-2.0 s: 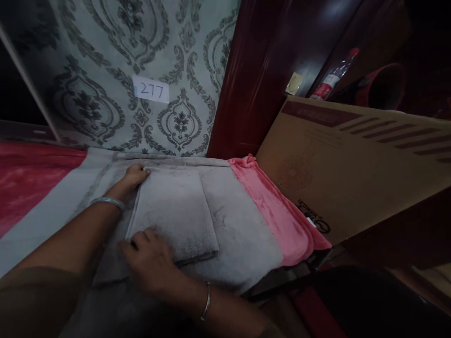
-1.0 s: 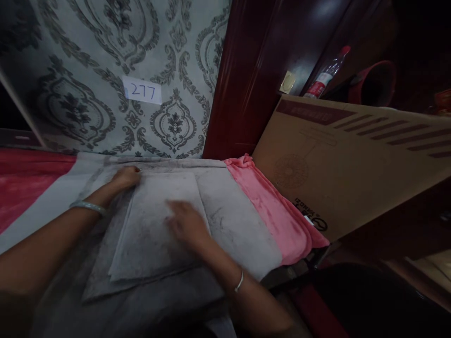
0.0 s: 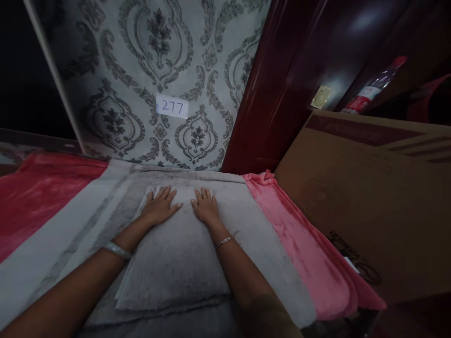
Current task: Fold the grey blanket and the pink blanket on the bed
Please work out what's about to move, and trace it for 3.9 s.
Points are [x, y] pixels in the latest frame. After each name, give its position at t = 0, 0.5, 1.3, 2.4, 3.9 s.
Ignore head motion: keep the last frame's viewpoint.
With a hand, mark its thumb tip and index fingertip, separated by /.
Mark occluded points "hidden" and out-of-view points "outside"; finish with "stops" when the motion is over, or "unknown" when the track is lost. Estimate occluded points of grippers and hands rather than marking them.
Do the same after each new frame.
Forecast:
left hand: [180, 206]/[174, 193] [174, 201]/[170, 188] [176, 261]/[173, 231] [139, 294]/[152, 266] [135, 299]/[148, 269]
right hand: [191, 201]/[195, 191] [192, 202]/[196, 192] [180, 228]/[184, 212] [153, 211]/[156, 197] [170, 251]/[167, 231]

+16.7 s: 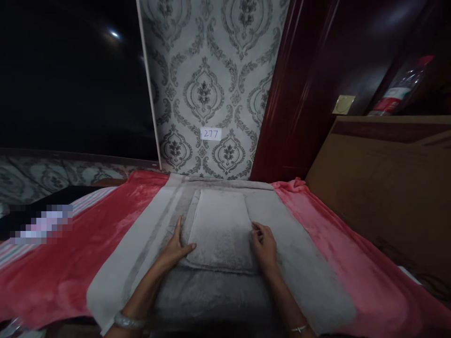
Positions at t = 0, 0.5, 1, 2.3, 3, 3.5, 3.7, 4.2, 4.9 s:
small folded grey blanket: [221, 229] [222, 228] [222, 228] [244, 238] [240, 240] [227, 228] [218, 237] stops
left hand: [196, 243]/[179, 216] [195, 244]/[186, 219] [198, 243]/[191, 227] [220, 225]/[220, 221] [216, 219]/[217, 223] [204, 208]/[202, 205] [196, 218]/[193, 215] [220, 217]/[215, 202] [220, 222]/[217, 209]
right hand: [253, 231]/[250, 224] [190, 212]/[201, 208] [197, 213]/[195, 205] [273, 227]/[268, 227] [266, 226]/[263, 226] [254, 212]/[249, 206] [240, 220]/[238, 216] [230, 210]/[225, 196] [230, 220]/[222, 215]

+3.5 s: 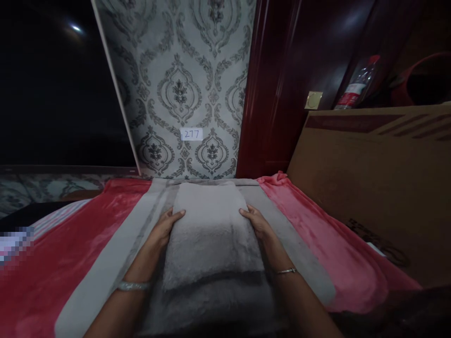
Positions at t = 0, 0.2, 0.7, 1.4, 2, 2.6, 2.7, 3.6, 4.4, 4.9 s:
small folded grey blanket: [211, 232] [204, 242] [204, 241] [204, 241] [204, 241] [204, 241] [204, 241] [204, 241] [204, 240] [200, 239]
left hand: [186, 214]/[186, 210] [180, 225]/[178, 221] [206, 220]/[200, 205] [207, 226]/[203, 212] [205, 227]/[207, 215] [205, 228]/[206, 216] [205, 227]/[206, 214] [181, 257]/[181, 238] [177, 236]/[178, 228] unknown
right hand: [239, 212]/[234, 206] [227, 221]/[225, 217] [216, 212]/[210, 199] [218, 222]/[208, 218] [211, 206]/[214, 198] [215, 222]/[216, 210] [217, 231]/[218, 217] [244, 242]/[244, 227] [241, 235]/[241, 225] [233, 232]/[229, 228]

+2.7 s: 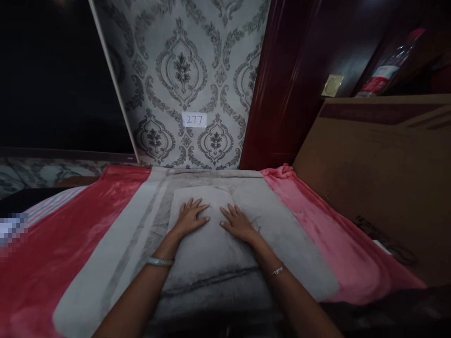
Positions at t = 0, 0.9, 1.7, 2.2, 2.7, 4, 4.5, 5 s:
small folded grey blanket: [209, 235] [209, 235] [207, 233] [203, 232] [205, 233] [211, 242] outside hidden
left hand: [208, 219]/[208, 206] [183, 251]/[182, 231] [178, 228]/[179, 220] unknown
right hand: [220, 224]/[220, 209] [248, 236]/[247, 221] [246, 229]/[244, 219] [238, 226]/[232, 221] [239, 215]/[227, 219] [263, 231]/[253, 213] unknown

